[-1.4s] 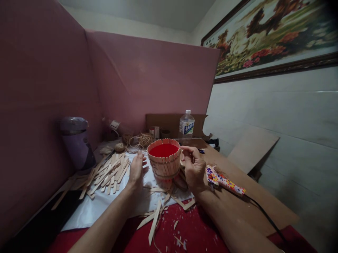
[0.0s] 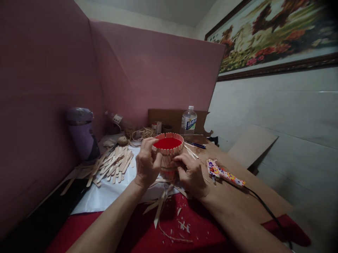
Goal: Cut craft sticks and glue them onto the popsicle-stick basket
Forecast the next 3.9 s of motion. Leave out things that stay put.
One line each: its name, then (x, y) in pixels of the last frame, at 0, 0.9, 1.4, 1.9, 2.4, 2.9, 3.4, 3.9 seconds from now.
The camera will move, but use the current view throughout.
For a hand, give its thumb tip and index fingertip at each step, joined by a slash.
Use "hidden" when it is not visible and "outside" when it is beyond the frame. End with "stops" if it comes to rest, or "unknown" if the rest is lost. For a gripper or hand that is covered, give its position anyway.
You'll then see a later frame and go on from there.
left hand: (157, 153)/(160, 141) (166, 159)/(166, 142) (169, 158)/(166, 142) (167, 159)/(167, 142) (167, 160)/(167, 143) (166, 160)/(167, 143) (162, 161)/(169, 142) (166, 158)/(167, 142)
right hand: (179, 164)/(174, 163) (179, 161)/(176, 159) (180, 160)/(177, 160) (178, 161)/(176, 160) (178, 160)/(176, 160) stops

